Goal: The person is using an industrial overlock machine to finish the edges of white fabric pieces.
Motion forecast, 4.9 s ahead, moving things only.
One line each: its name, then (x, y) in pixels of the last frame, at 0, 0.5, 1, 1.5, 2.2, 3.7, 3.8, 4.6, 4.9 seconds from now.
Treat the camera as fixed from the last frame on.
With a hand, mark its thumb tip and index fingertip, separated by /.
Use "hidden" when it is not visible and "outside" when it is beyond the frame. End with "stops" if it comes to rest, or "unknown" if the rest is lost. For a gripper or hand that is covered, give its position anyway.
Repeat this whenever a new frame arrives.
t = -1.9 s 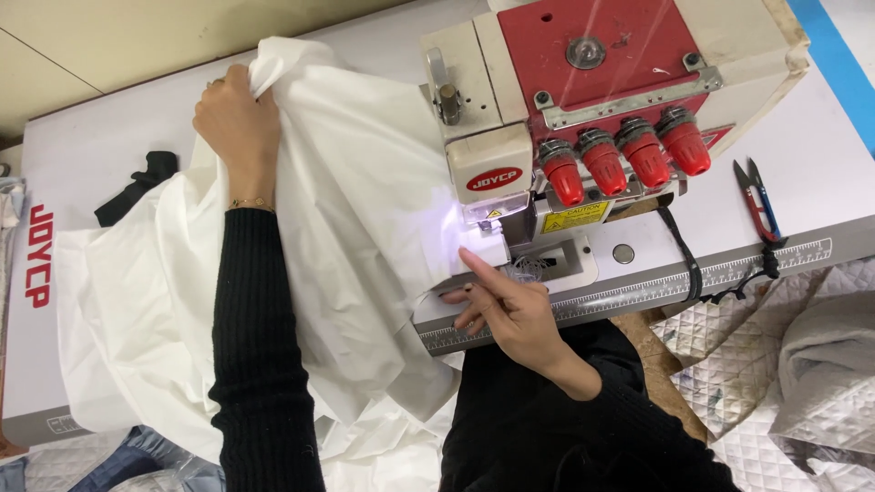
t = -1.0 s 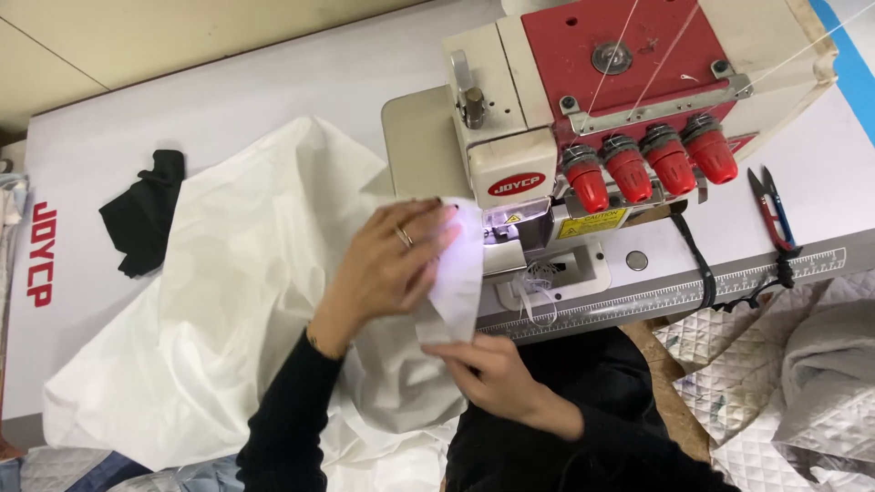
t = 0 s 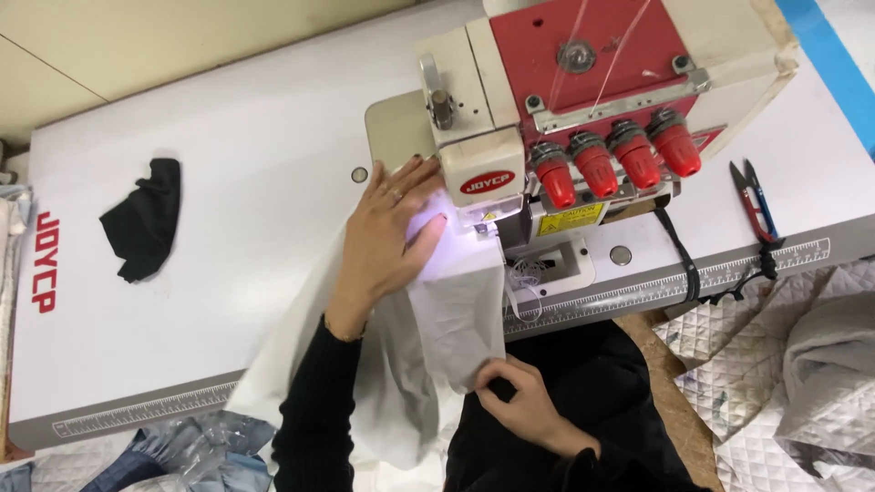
large white fabric piece: (390, 321) (393, 322) (405, 319) (420, 318) (390, 294) (347, 261) (348, 276) (347, 259) (351, 256)
left hand: (427, 216)/(435, 175) (431, 345)/(385, 326) (417, 352)/(404, 338) (362, 338)/(368, 330) (299, 224)/(306, 208) (426, 314)/(368, 271) (418, 334)/(391, 306) (353, 249)/(361, 235) (341, 194)/(344, 192)
right hand: (478, 385)/(480, 387) (481, 355)/(488, 347) (490, 391)/(492, 378) (509, 462)/(501, 455) (499, 396)/(517, 330) (482, 407)/(472, 405) (484, 416)/(475, 414) (506, 377)/(500, 377) (497, 355)/(490, 347)

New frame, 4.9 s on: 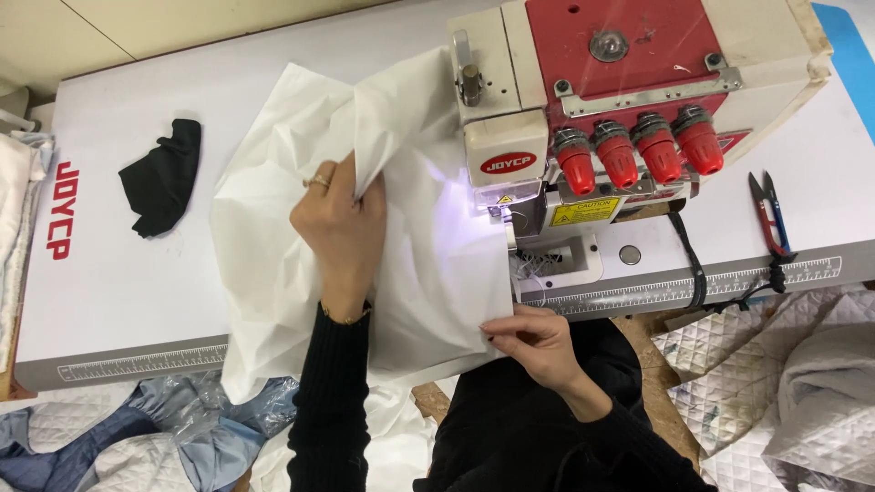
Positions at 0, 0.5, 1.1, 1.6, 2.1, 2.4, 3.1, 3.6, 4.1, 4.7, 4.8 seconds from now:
large white fabric piece: (362, 225) (370, 216) (344, 212) (308, 227) (309, 230) (300, 222) (292, 228) (312, 228) (288, 253) (284, 254) (281, 257)
left hand: (359, 163)/(362, 161) (323, 83)/(331, 78) outside (402, 315)/(390, 307) (373, 262)/(367, 270) (355, 207)/(352, 210) (314, 101)/(309, 97) outside (419, 310)/(396, 291) (316, 226)/(315, 227) (302, 207)/(303, 207)
right hand: (495, 338)/(489, 330) (488, 328)/(483, 318) (479, 360)/(468, 351) (481, 411)/(472, 409) (496, 417)/(487, 410) (489, 405)/(482, 395) (483, 390)/(475, 381) (478, 398)/(468, 387) (479, 410)/(468, 403) (482, 407)/(475, 396) (481, 405)/(474, 393)

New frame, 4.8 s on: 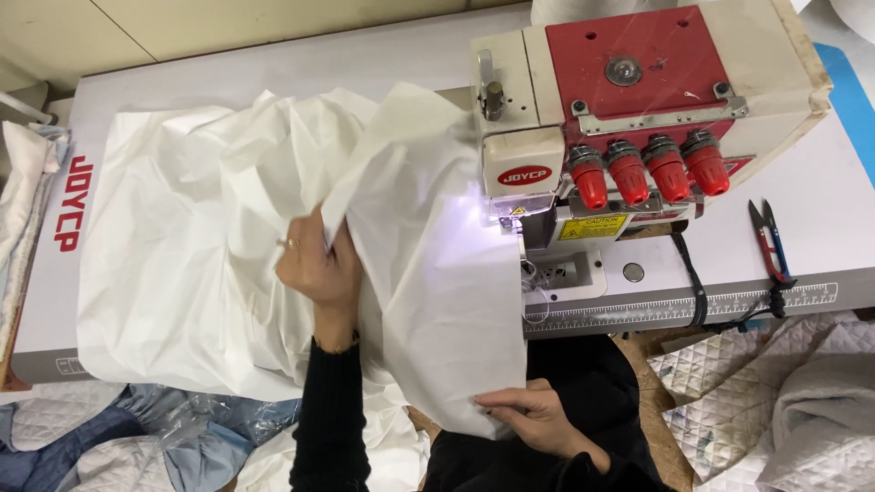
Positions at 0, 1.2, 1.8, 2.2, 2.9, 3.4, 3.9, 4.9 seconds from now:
large white fabric piece: (301, 253) (298, 255) (296, 264) (301, 253) (317, 237) (318, 248) (276, 279) (427, 324)
left hand: (326, 205)/(327, 205) (448, 292)/(397, 244) (357, 257)/(362, 246) (339, 197)/(348, 180) (290, 89)/(308, 85) (311, 98)/(295, 94) (408, 204)/(413, 193) (464, 253)/(478, 227)
right hand: (487, 411)/(480, 398) (492, 379)/(484, 363) (505, 376)/(505, 365) (503, 347)/(503, 332) (505, 300)/(500, 279) (483, 283)/(489, 233) (451, 316)/(442, 289) (493, 385)/(489, 378)

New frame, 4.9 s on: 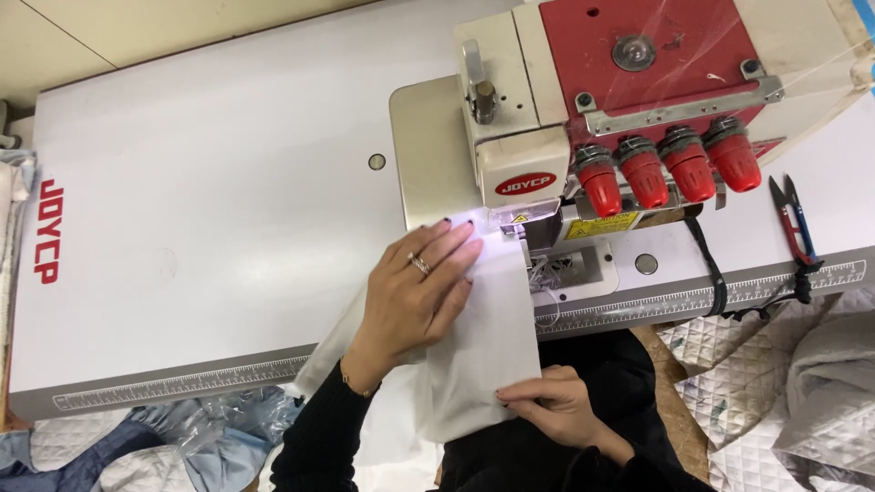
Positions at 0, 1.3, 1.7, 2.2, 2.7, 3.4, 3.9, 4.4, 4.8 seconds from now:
large white fabric piece: (431, 348) (436, 282) (435, 268) (400, 265) (410, 285) (406, 273) (390, 251) (365, 235) (348, 256)
left hand: (466, 275)/(479, 244) (420, 79)/(418, 86) (378, 21)/(364, 16) (443, 339)/(422, 327) (422, 335)/(417, 344) (354, 182)/(332, 230) (283, 31)/(266, 91) outside (455, 334)/(413, 301)
right hand: (506, 401)/(502, 395) (499, 382)/(495, 372) (497, 362)/(482, 348) (494, 370)/(481, 366) (513, 449)/(507, 448) (510, 400)/(503, 394) (504, 400)/(495, 390) (505, 408)/(492, 403) (493, 412)/(484, 410)

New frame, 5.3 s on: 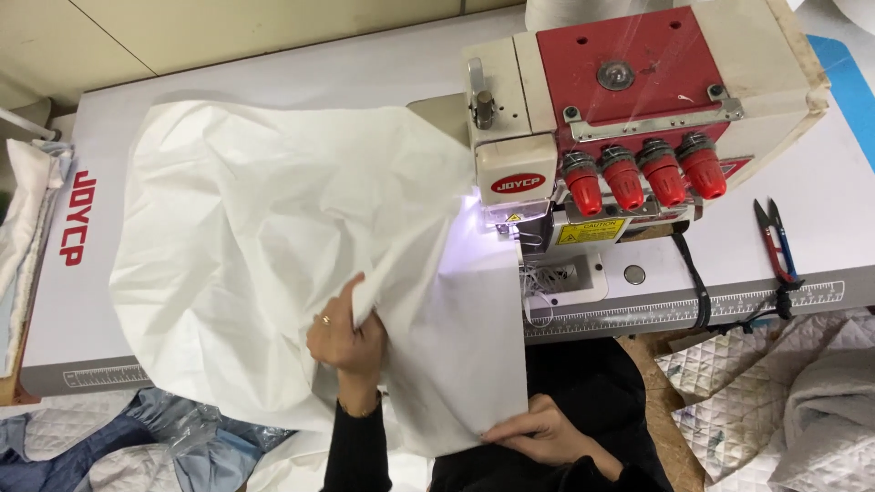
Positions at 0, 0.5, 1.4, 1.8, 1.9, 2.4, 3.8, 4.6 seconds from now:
large white fabric piece: (321, 267) (325, 257) (324, 235) (327, 230) (306, 239) (295, 287) (300, 268) (290, 265)
left hand: (346, 295)/(359, 277) (300, 205)/(313, 187) (235, 45)/outside unknown
right hand: (494, 442)/(486, 436) (491, 399)/(484, 389) (487, 395)/(477, 387) (489, 400)/(477, 393) (489, 405)/(475, 399) (500, 441)/(491, 437) (490, 421)/(482, 411) (488, 447)/(474, 441)

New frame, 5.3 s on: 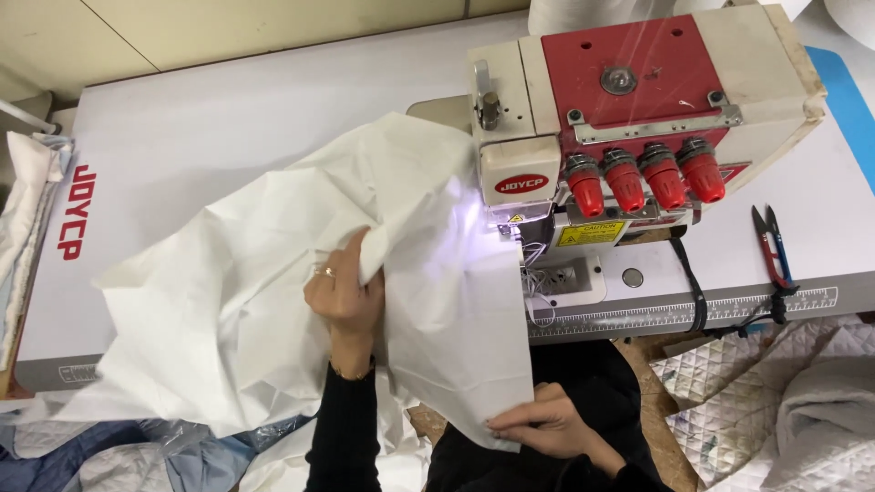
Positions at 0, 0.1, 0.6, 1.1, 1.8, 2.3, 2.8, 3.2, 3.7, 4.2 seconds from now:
large white fabric piece: (328, 287) (334, 281) (349, 270) (346, 263) (384, 305) (380, 273) (361, 244) (344, 221) (324, 229) (321, 277)
left hand: (360, 253)/(363, 231) (346, 237)/(353, 213) (295, 157)/(313, 125) (312, 93)/(288, 52) (347, 283)/(360, 269) (301, 208)/(315, 180) (280, 116)/(292, 96) (258, 72)/(267, 37) (270, 90)/(265, 57) (306, 257)/(315, 233)
right hand: (497, 435)/(492, 424) (498, 428)/(492, 417) (490, 407)/(484, 394) (482, 401)/(472, 384) (501, 399)/(499, 392) (504, 363)/(498, 348) (499, 354)/(494, 336) (501, 320)/(487, 292) (474, 280)/(477, 231) (426, 311)/(446, 249)

